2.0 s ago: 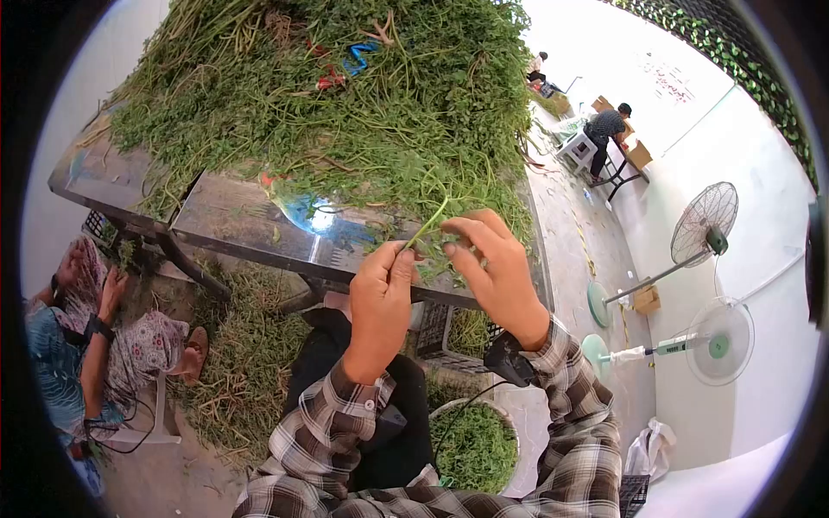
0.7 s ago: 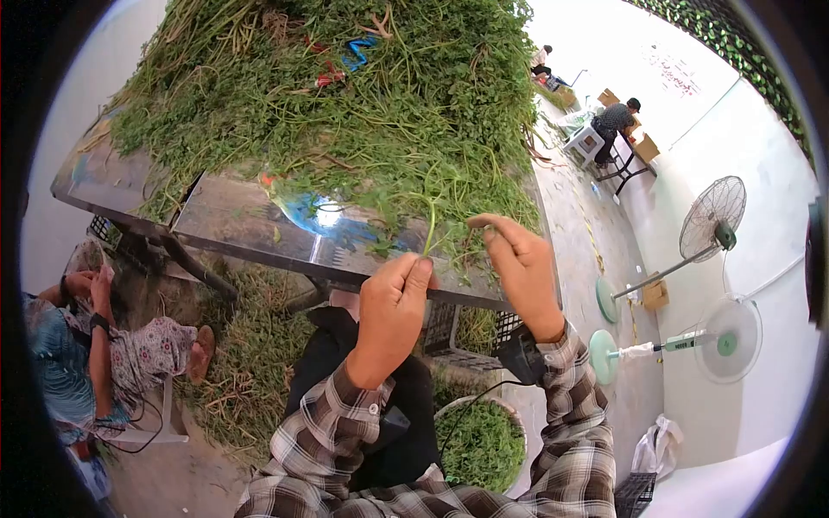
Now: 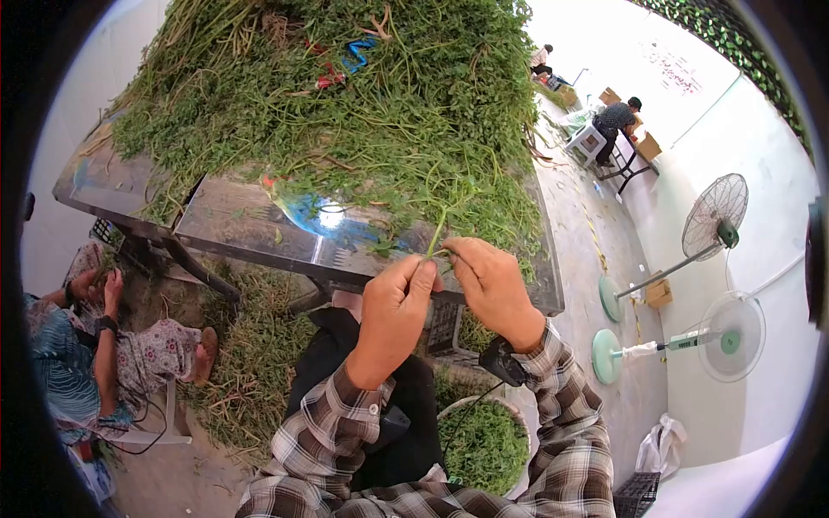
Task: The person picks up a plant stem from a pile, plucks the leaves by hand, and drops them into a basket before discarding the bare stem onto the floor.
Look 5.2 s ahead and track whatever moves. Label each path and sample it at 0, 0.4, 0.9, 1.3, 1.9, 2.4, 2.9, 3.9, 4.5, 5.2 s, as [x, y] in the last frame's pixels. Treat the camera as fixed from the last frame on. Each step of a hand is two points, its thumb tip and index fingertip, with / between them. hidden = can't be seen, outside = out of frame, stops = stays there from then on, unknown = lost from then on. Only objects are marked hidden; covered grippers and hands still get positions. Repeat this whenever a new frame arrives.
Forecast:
green plant stem: [434, 238] [423, 240] [428, 242] [426, 241] [430, 242] [434, 244] [437, 245] [448, 249] stops
left hand: [432, 262]/[433, 289] [427, 260]/[428, 286] [433, 266]/[432, 284] [430, 266]/[430, 283] [436, 268]/[433, 293] [438, 272]/[435, 294] [441, 275]/[437, 293] [446, 276]/[440, 295] [447, 276]/[445, 302] [449, 275]/[452, 308]
right hand: [457, 260]/[451, 245] [452, 275]/[445, 258] [451, 262]/[446, 253] [446, 260]/[442, 252] [467, 247]/[459, 248] [468, 250]/[463, 234] [459, 246]/[454, 211] [464, 237]/[462, 228] [486, 231]/[477, 234] [446, 232]/[435, 204]

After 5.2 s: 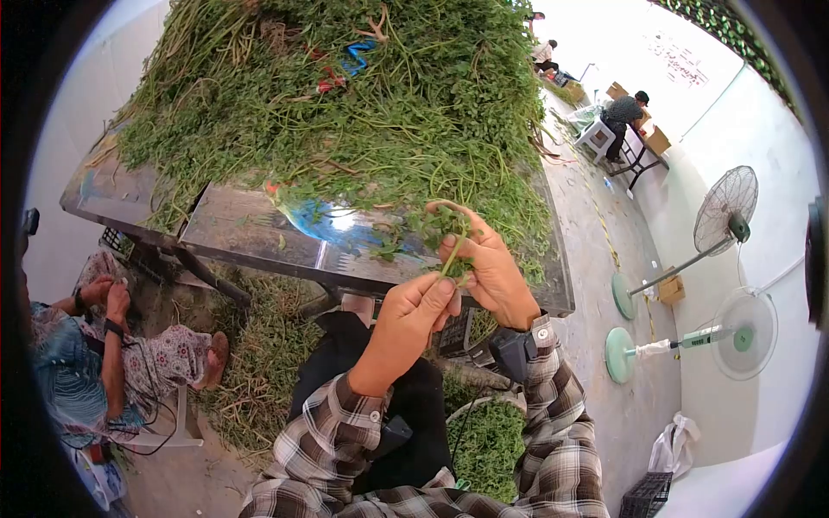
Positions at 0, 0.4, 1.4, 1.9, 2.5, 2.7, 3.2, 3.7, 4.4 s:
green plant stem: [453, 254] [454, 254] [462, 286] [460, 293] [446, 295] [461, 298] stops
handful of plucked leaves: hidden hidden [488, 274] [476, 272] [564, 336] [562, 391] hidden hidden hidden
left hand: [450, 279]/[454, 312] [452, 279]/[452, 312] [481, 288]/[473, 302] [478, 299]/[462, 322] [470, 282]/[472, 309] [473, 284]/[481, 303] [479, 289]/[483, 305] [477, 289]/[481, 307] [476, 292]/[479, 312]
right hand: [447, 234]/[436, 206] [462, 233]/[458, 223] [503, 277]/[501, 256] [489, 273]/[485, 254] [572, 327]/[565, 328] [565, 386]/[561, 388] [542, 452]/[545, 451] [522, 420]/[523, 416] [495, 398]/[492, 392]

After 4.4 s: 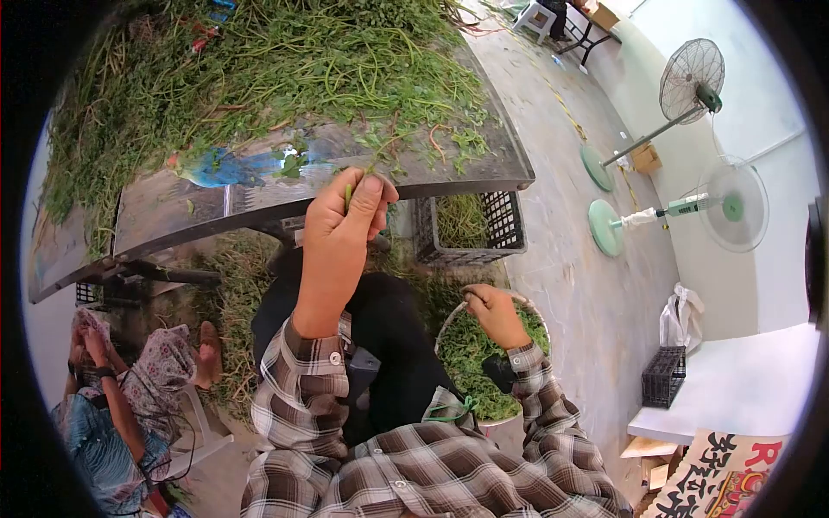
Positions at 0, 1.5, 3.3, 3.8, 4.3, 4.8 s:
right hand: [470, 298]/[467, 291] [451, 307]/[448, 301] [434, 319]/[432, 315] [432, 322]/[430, 318] [428, 326]/[425, 323] [426, 327]/[424, 324]

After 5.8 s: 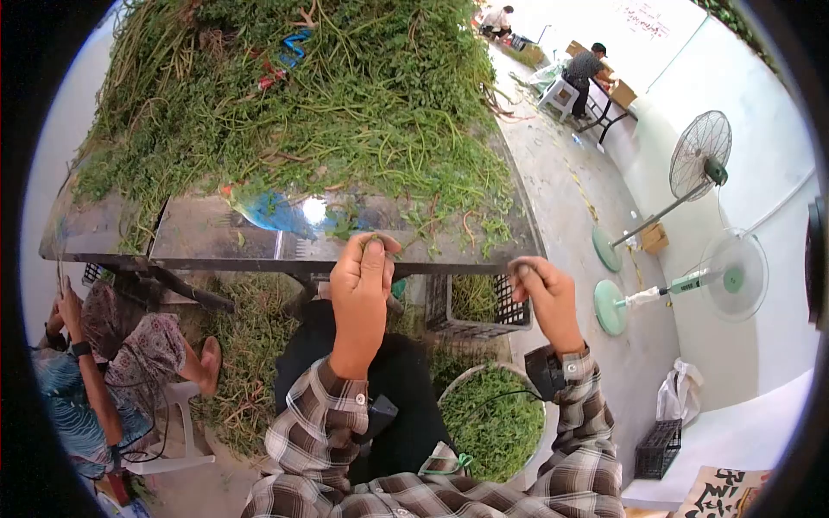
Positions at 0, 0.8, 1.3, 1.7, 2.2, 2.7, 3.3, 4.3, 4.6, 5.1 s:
forked green plant stem: hidden hidden [431, 143] [454, 77] [411, 157] [391, 231] [388, 220] [429, 232] [425, 235] [417, 232]
left hand: [377, 239]/[396, 248] [371, 235]/[386, 238] [374, 236]/[389, 240] [372, 237]/[388, 240] [395, 241]/[410, 237] [398, 237]/[403, 263] [395, 243]/[404, 257] [427, 262]/[428, 280] [419, 261]/[418, 281] [411, 253]/[419, 274]
right hand: [524, 271]/[513, 269] [443, 132]/[449, 125] [441, 141]/[441, 143] [480, 79]/[480, 89] [441, 167]/[449, 163] [417, 271]/[414, 253] [447, 301]/[439, 290] [428, 248]/[426, 242] [421, 237]/[419, 235] [431, 240]/[429, 240]

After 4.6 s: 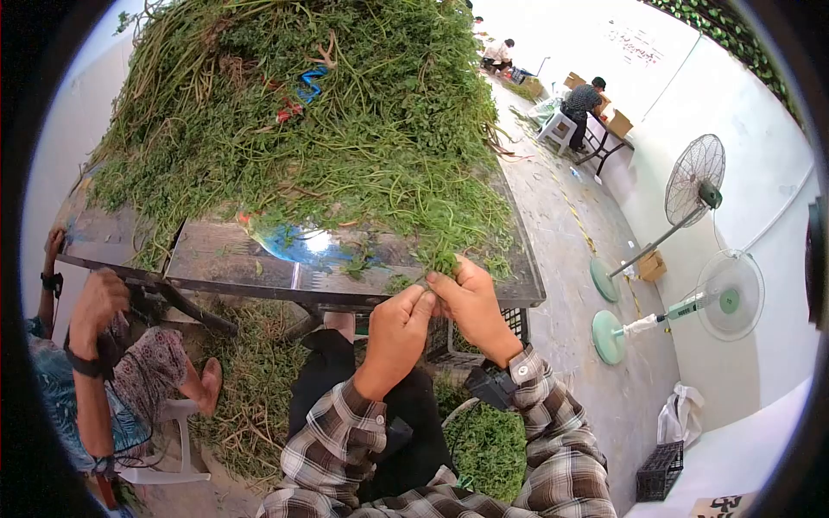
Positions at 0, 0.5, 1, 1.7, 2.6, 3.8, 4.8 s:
forked green plant stem: [435, 272] [428, 269] [439, 275] [452, 294] [475, 310] [480, 317] [491, 336]
small sprig of leaves: hidden [453, 269] [452, 262] [573, 312] hidden hidden hidden
left hand: [430, 295]/[428, 313] [422, 288]/[429, 307] [439, 292]/[437, 313] [452, 311]/[455, 322] [475, 324]/[477, 328] [477, 335]/[472, 343] [487, 350]/[479, 359]
right hand: [432, 273]/[429, 272] [441, 276]/[439, 276] [443, 269]/[439, 264] [564, 319]/[566, 323] [530, 390]/[525, 386] [480, 316]/[475, 315] [528, 369]/[514, 373]

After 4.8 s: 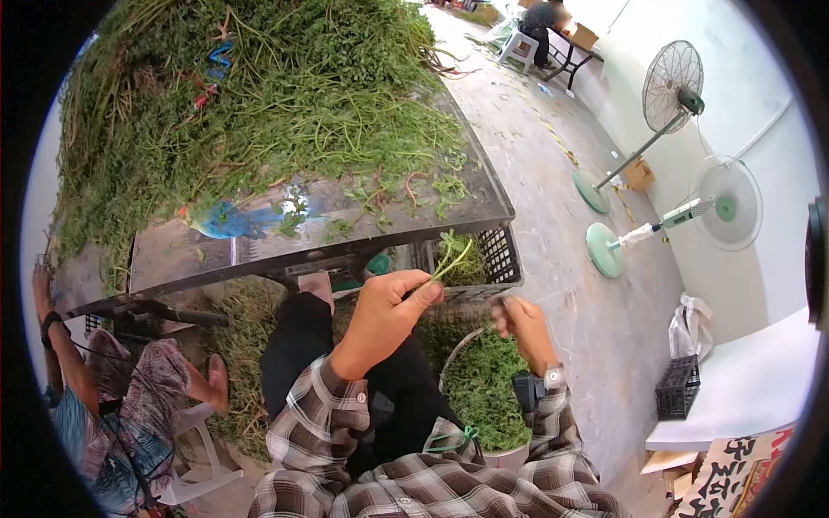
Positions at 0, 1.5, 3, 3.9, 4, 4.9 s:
forked green plant stem: [442, 269] [436, 272] [413, 257] [422, 275] [403, 283] [391, 298]
left hand: [438, 288]/[434, 298] [428, 293]/[422, 300] [407, 266]/[416, 281] [387, 252]/[409, 256] stops
right hand: [508, 299]/[494, 306] [453, 247]/[444, 253] [422, 268]/[408, 251] [430, 269]/[411, 276] [414, 279]/[398, 285] [395, 283]/[384, 293]

